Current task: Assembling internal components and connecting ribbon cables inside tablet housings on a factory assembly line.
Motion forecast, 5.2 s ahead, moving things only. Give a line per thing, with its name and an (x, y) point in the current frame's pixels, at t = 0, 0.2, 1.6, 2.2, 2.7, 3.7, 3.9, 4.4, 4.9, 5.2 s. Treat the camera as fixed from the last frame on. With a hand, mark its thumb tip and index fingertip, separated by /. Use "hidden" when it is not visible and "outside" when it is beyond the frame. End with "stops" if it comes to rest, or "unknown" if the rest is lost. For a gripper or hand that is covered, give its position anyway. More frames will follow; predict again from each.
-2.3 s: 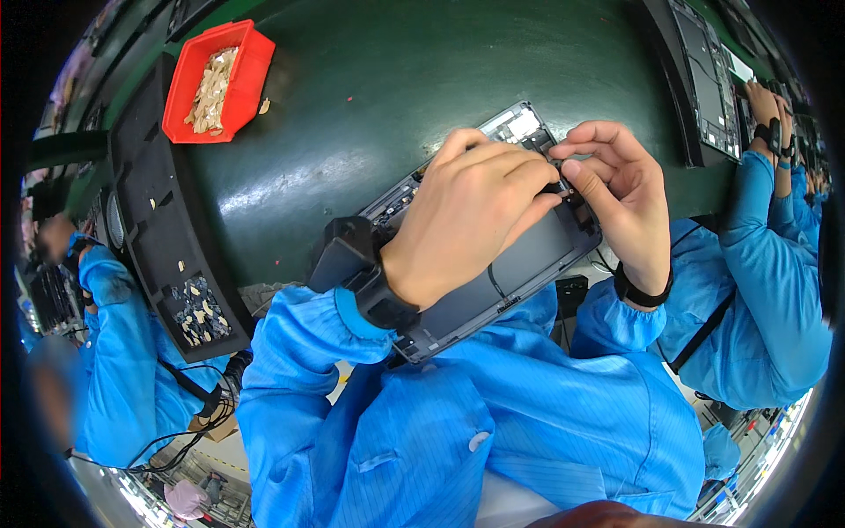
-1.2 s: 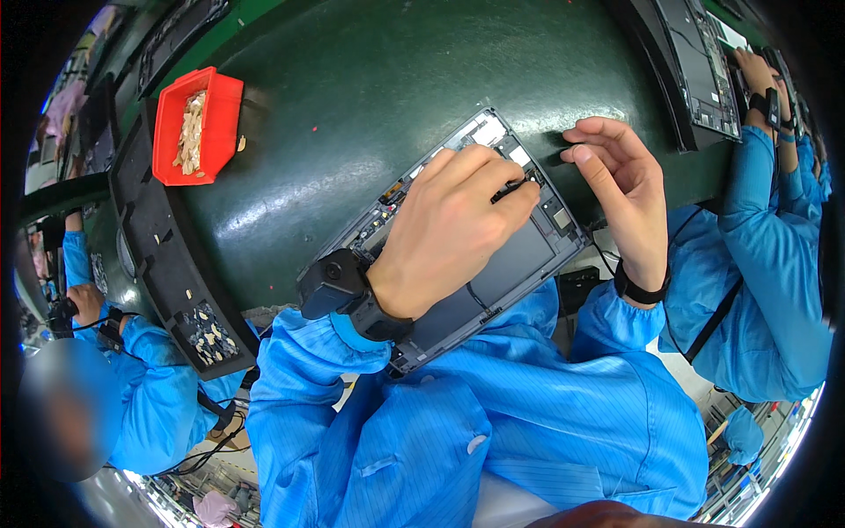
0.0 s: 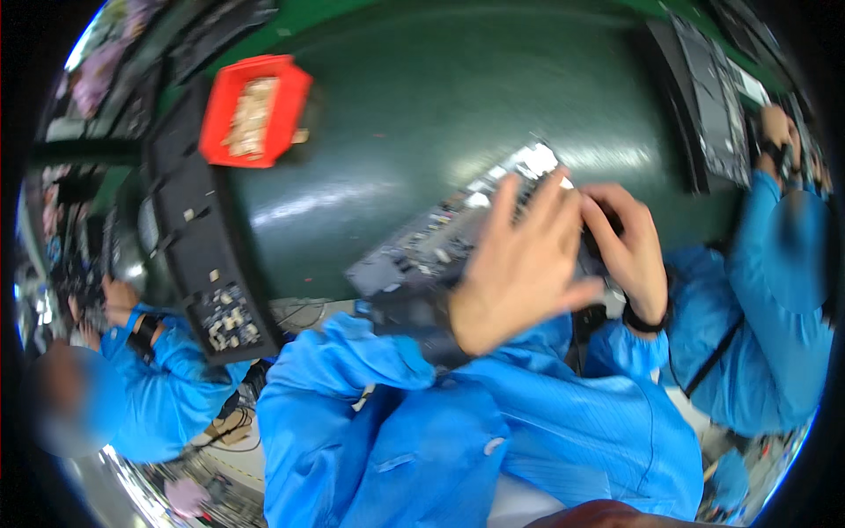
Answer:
open grey tablet housing: (469, 244) (428, 277) outside outside outside outside outside hidden hidden hidden
open grey tablet housing: hidden outside outside (534, 154) (494, 165) (477, 176) stops
black ribbon cable with small module: hidden hidden hidden hidden hidden (435, 228) (442, 205) (417, 215) (423, 160) (402, 197)
left hand: (573, 274)/(569, 215) (548, 288)/(554, 235) (392, 239)/(387, 227) (237, 296)/(220, 283) (264, 287)/(248, 281) (420, 247)/(429, 237) (404, 248)/(396, 243) (397, 246)/(389, 219) (393, 197)/(384, 170) (389, 196)/(386, 180)
right hand: (582, 206)/(580, 199) (579, 220)/(582, 209) outside (662, 165)/(662, 136) (604, 149)/(609, 114) (452, 214)/(436, 187) (468, 208)/(461, 188) (439, 223)/(420, 214) (427, 165)/(411, 132) (412, 219)/(400, 201)

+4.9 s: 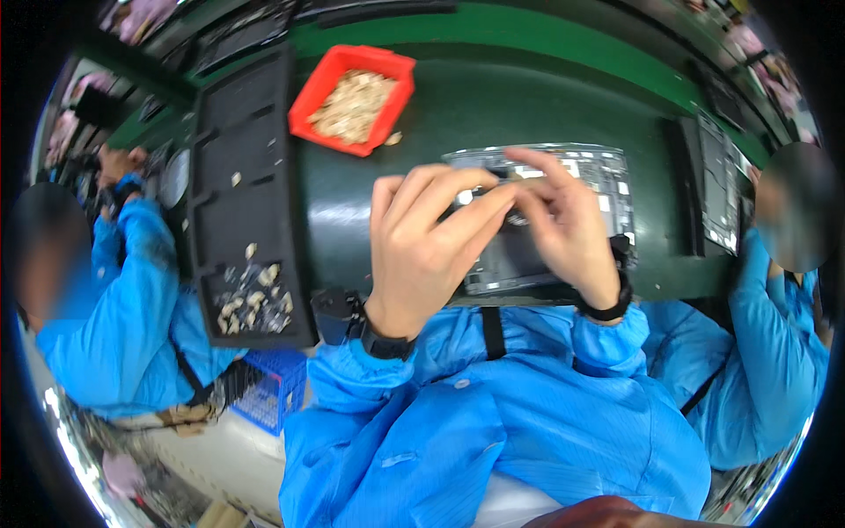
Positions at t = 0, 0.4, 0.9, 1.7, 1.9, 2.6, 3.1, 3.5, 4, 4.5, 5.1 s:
open grey tablet housing: (541, 214) (541, 214) (541, 214) (541, 214) (541, 214) (522, 226) (523, 275) stops
black ribbon cable with small module: (512, 187) (487, 214) (511, 210) (492, 137) (483, 153) (618, 216) (578, 218) (573, 222) stops
left hand: (483, 212)/(490, 186) (477, 210)/(477, 197) (496, 224)/(499, 205) (382, 129)/(372, 125) (479, 173)/(469, 158) (559, 209)/(575, 171) (548, 255)/(561, 220) (537, 258)/(555, 226) stops
right hand: (507, 193)/(499, 164) (494, 234)/(482, 217) (509, 227)/(498, 218) (506, 184)/(498, 163) (496, 185)/(490, 160) (620, 215)/(613, 204) (583, 223)/(582, 222) stops

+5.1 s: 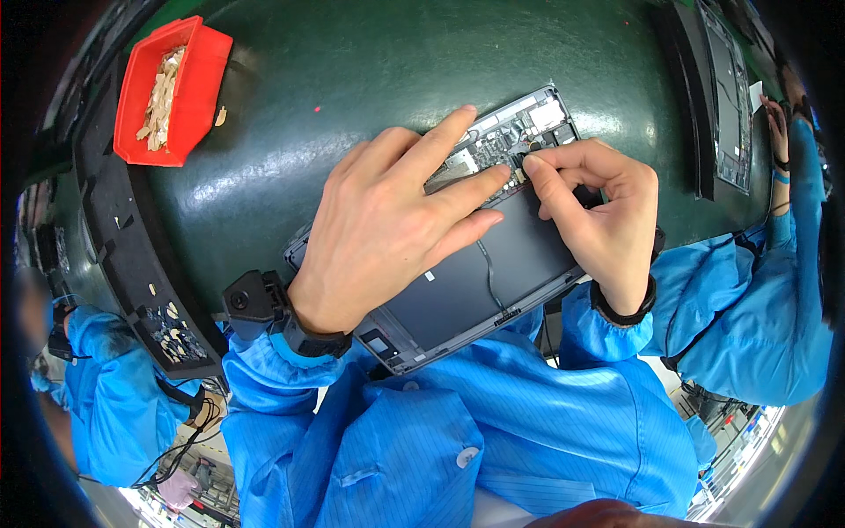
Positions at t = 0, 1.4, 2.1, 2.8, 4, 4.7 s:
open grey tablet housing: (454, 238) (451, 240) (450, 244) (473, 239) (475, 236) (463, 228)
black ribbon cable with small module: (522, 162) (531, 172) (537, 174) (574, 181) hidden hidden
left hand: (475, 218)/(491, 174) (482, 210)/(495, 162) (489, 200)/(511, 159) (552, 211)/(564, 181) (555, 207)/(562, 188) (560, 214)/(566, 179)
right hand: (535, 167)/(536, 169) (536, 158)/(537, 161) (535, 149)/(538, 155) (586, 159)/(566, 158) (618, 168)/(602, 156) (588, 168)/(579, 165)

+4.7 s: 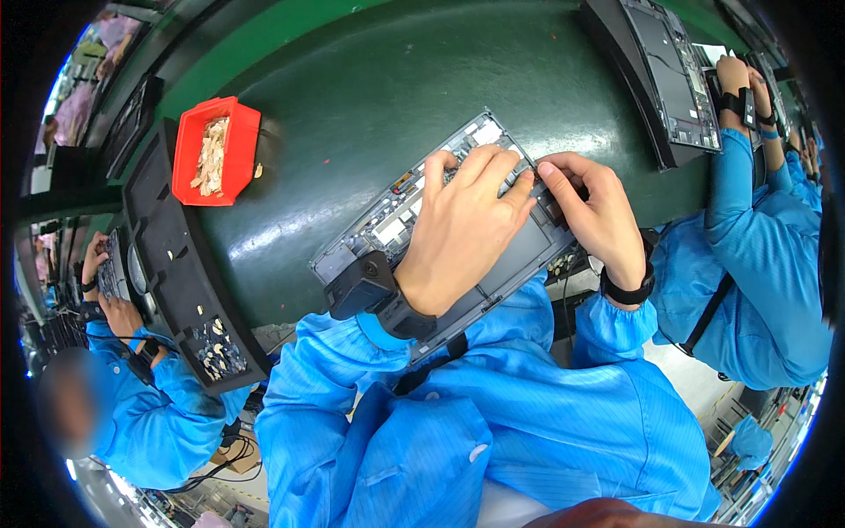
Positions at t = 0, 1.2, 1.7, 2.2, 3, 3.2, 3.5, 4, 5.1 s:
black ribbon cable with small module: hidden (526, 182) (530, 183) (509, 185) (498, 163) (489, 165) (483, 171) stops
left hand: (525, 212)/(523, 182) (480, 282)/(458, 214) (472, 269)/(461, 206) (472, 195)/(478, 171) (447, 191)/(465, 170) (458, 181)/(461, 162) (462, 178)/(460, 160) (465, 177)/(460, 164) (431, 199)/(465, 180)
right hand: (544, 170)/(542, 171) (504, 196)/(509, 171) (505, 188)/(510, 172) (503, 199)/(503, 178) (503, 172)/(497, 154) (490, 179)/(488, 167) (484, 177)/(482, 171) (488, 182)/(489, 174) (499, 178)/(497, 177)

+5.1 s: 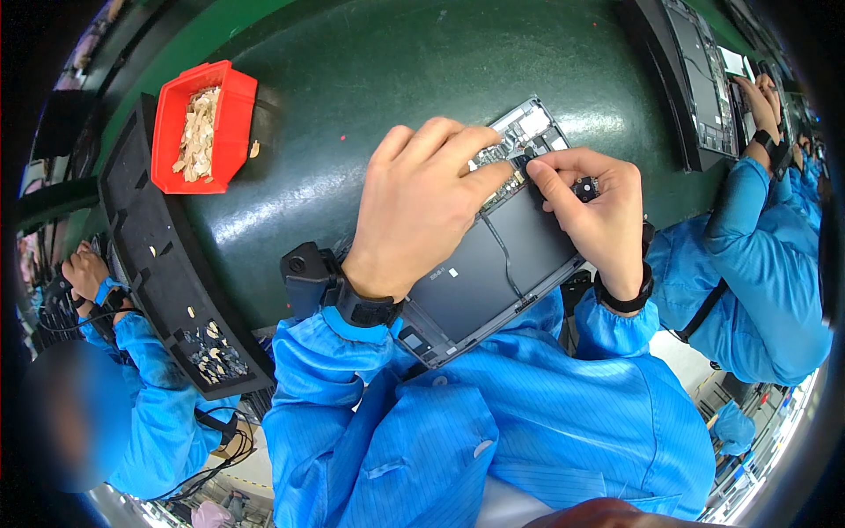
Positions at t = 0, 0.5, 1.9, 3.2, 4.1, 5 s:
black ribbon cable with small module: (526, 162) (522, 165) (522, 166) (554, 164) (553, 188) (540, 188)
left hand: (463, 187)/(503, 168) (458, 188)/(495, 167) (457, 192)/(498, 167) (466, 191)/(507, 166) (533, 198)/(547, 170) (549, 213)/(560, 195)
right hand: (537, 168)/(533, 166) (533, 171)/(533, 168) (532, 173)/(530, 168) (539, 155)/(563, 172) (558, 172)/(557, 211) (598, 160)/(587, 182)

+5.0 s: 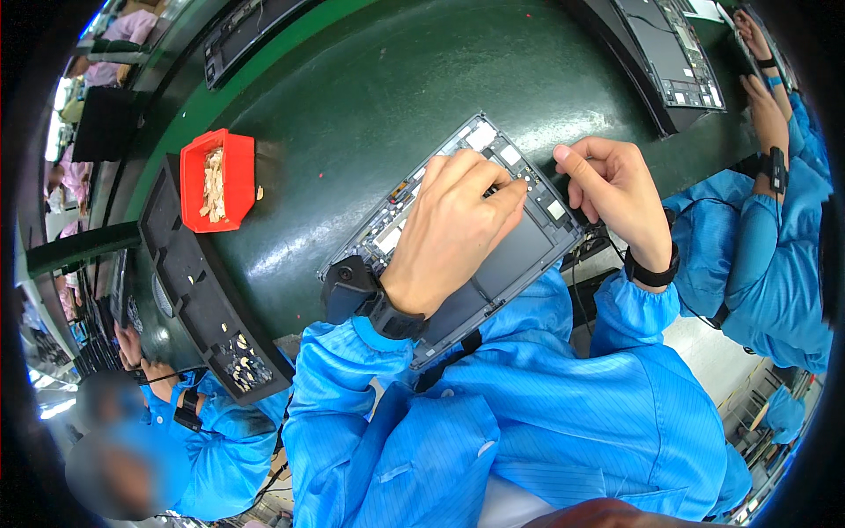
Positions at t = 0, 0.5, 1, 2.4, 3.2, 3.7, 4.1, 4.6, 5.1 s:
open grey tablet housing: (456, 240) (455, 245) (451, 230) outside outside outside hidden hidden hidden
open grey tablet housing: (253, 33) (253, 33) (253, 33) (239, 46) (479, 80) (441, 129) (431, 146) stops
black ribbon cable with small module: hidden hidden hidden hidden hidden (250, 330) (259, 337) (212, 324) (330, 249)
left hand: (513, 211)/(520, 192) (528, 207)/(530, 190) (536, 285)/(510, 191) (391, 272)/(379, 248) (246, 339)/(232, 330) (255, 325)/(247, 323) (266, 333)/(254, 328) (215, 342)/(199, 331) (322, 260)/(301, 243)
right hand: (555, 149)/(556, 174) (543, 169)/(546, 180) (536, 175)/(549, 164) (257, 21)/(301, 3) (566, 72)/(566, 40) (503, 101)/(500, 48) (399, 112)/(393, 69) (337, 255)/(311, 218) (346, 263)/(337, 250)

